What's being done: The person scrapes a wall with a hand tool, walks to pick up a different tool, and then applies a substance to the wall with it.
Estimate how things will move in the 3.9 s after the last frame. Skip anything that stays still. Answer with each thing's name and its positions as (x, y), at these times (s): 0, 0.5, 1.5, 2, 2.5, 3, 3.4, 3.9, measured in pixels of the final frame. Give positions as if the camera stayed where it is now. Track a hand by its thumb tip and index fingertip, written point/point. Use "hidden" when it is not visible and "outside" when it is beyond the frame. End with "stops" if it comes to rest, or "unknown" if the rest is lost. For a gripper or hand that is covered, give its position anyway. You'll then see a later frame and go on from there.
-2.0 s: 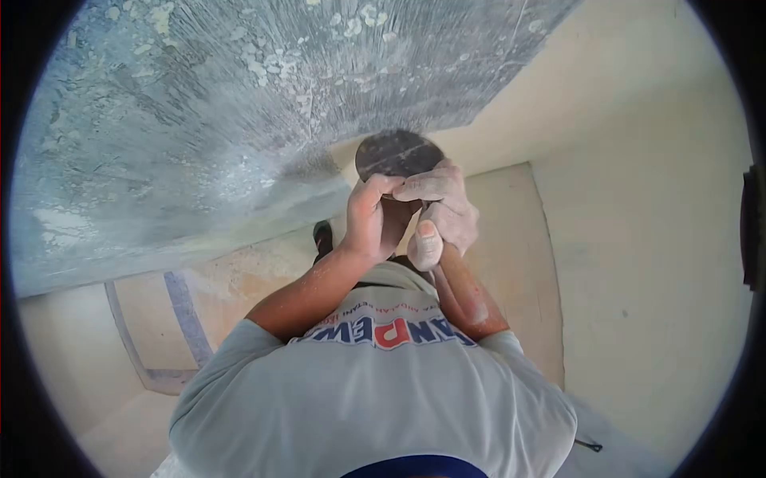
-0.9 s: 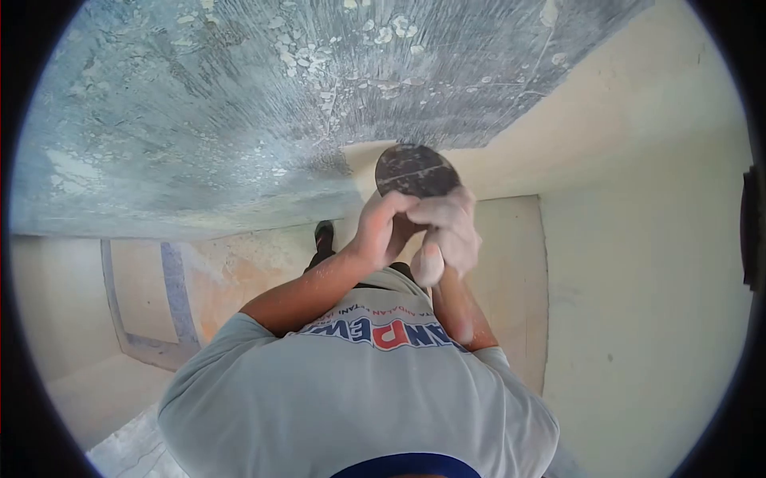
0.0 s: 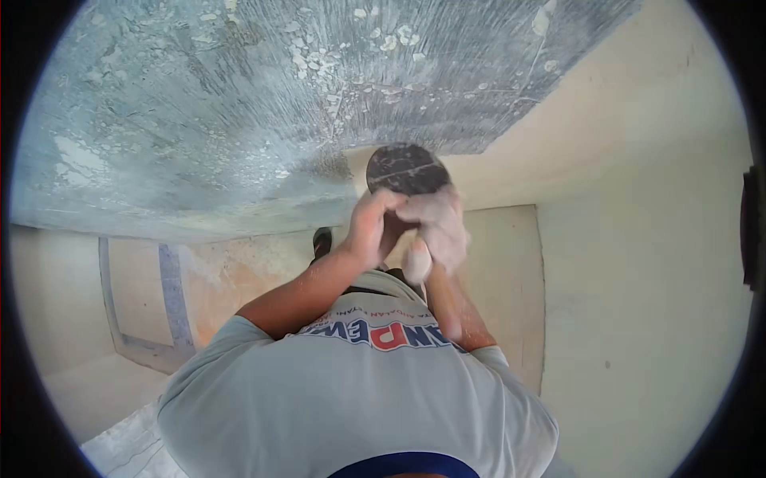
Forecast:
oval-bladed trowel with wooden handle: (410, 192) (416, 205) (421, 198) (399, 218) (408, 224) (394, 200) (397, 204) (399, 213)
left hand: (399, 197)/(429, 190) (399, 203)/(420, 199) (401, 205)/(430, 202) (384, 199)/(396, 198) (406, 202)/(421, 215) (393, 181)/(406, 191) (389, 182)/(402, 191) (391, 186)/(403, 197)
right hand: (418, 247)/(426, 248) (419, 248)/(417, 244) (430, 240)/(432, 240) (424, 255)/(437, 225) (421, 218)/(416, 212) (405, 193)/(400, 191) (406, 198)/(400, 199) (407, 210)/(401, 209)

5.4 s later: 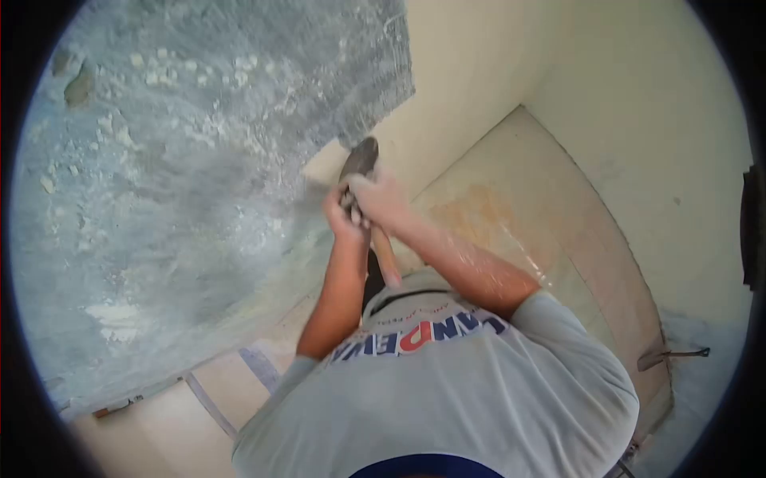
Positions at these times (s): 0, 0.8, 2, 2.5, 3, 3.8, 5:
oval-bladed trowel with wooden handle: (357, 182) (347, 180) (427, 225) (505, 254) (499, 298) (381, 192) (369, 182)
left hand: (338, 176)/(350, 186) (330, 187)/(344, 197) (374, 226)/(378, 219) (366, 182)/(373, 151) (449, 296)/(453, 292) (369, 187)/(377, 185) (356, 176)/(363, 181)
right hand: (355, 182)/(356, 185) (342, 193)/(345, 187) (429, 219)/(425, 215) (509, 253)/(506, 248) (505, 298)/(504, 288) (374, 170)/(383, 181) (362, 163)/(369, 172)

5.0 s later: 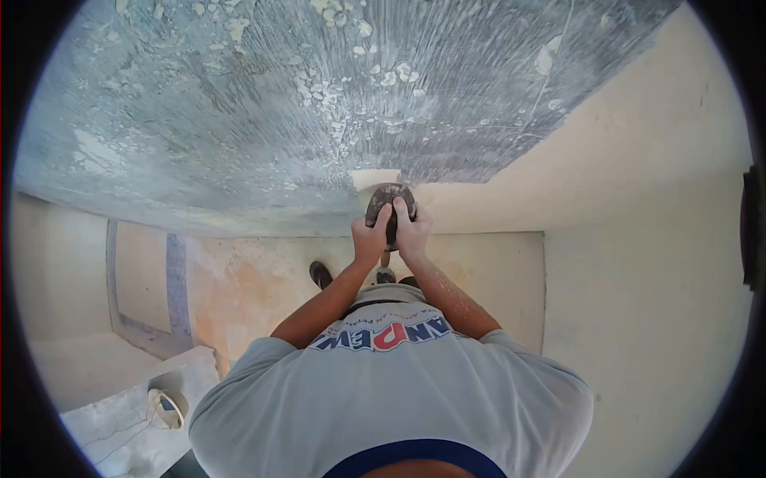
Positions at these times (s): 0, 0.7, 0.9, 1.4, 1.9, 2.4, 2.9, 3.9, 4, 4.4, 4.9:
oval-bladed trowel with wooden handle: (391, 219) (385, 216) (384, 217) (387, 200) (386, 210) (385, 217) (387, 221) (392, 213) (392, 218) (393, 209) (392, 210)
left hand: (387, 207)/(387, 213) (382, 206)/(382, 210) (380, 206)/(380, 213) (382, 195)/(381, 198) (382, 201)/(381, 203) (380, 208)/(381, 216) (382, 208)/(384, 214) (387, 195)/(386, 201) (388, 199)/(387, 205) (388, 197)/(386, 201) (386, 192)/(386, 196)
right hand: (399, 200)/(398, 210) (395, 196)/(392, 203) (391, 198)/(388, 203) (395, 184)/(390, 192) (395, 188)/(388, 194) (392, 195)/(390, 203) (395, 201)/(394, 214) (402, 196)/(399, 206) (402, 197)/(398, 206) (402, 188)/(398, 196) (400, 187)/(395, 188)

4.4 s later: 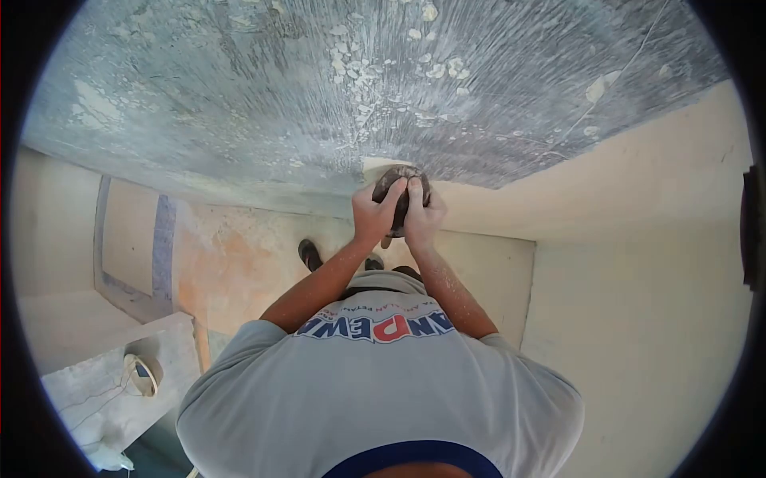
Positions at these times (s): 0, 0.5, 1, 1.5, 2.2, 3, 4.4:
right hand: (414, 182)/(408, 190) (412, 181)/(406, 181) (410, 182)/(403, 189) (408, 186)/(401, 199) (406, 173)/(399, 191) (408, 180)/(397, 192) (399, 179)/(390, 192)

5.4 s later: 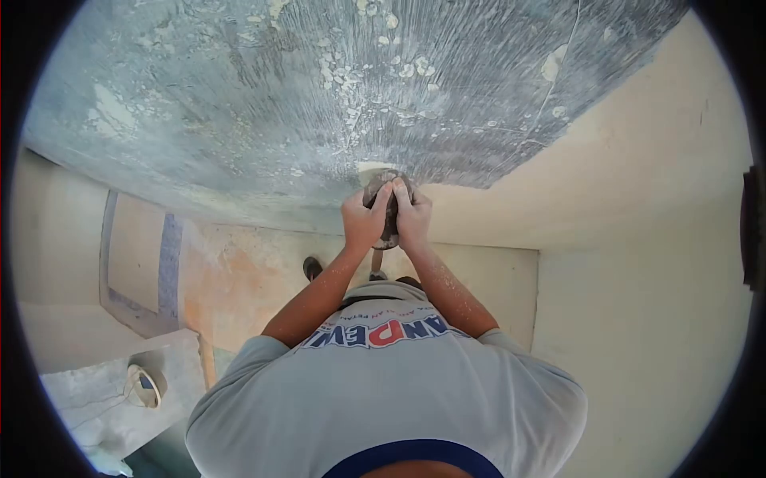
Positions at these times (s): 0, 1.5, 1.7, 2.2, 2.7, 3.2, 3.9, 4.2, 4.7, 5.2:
oval-bladed trowel with wooden handle: (388, 210) (427, 277) (425, 287) (379, 260) (389, 230) (381, 214) (375, 201) (377, 202) (375, 202) (374, 210)
left hand: (386, 184)/(381, 192) (383, 232)/(406, 206) (387, 256)/(396, 226) (367, 232)/(387, 239) (382, 212)/(386, 213) (378, 199)/(380, 208) (376, 194)/(374, 198) (376, 191)/(373, 198) (376, 189)/(373, 197) (376, 193)/(372, 204)
right hand: (399, 178)/(392, 192) (420, 293)/(438, 269) (417, 302)/(431, 288) (385, 268)/(395, 259) (400, 202)/(392, 209) (389, 187)/(385, 198) (388, 180)/(383, 184) (387, 180)/(381, 187) (388, 179)/(380, 189) (387, 181)/(378, 193)

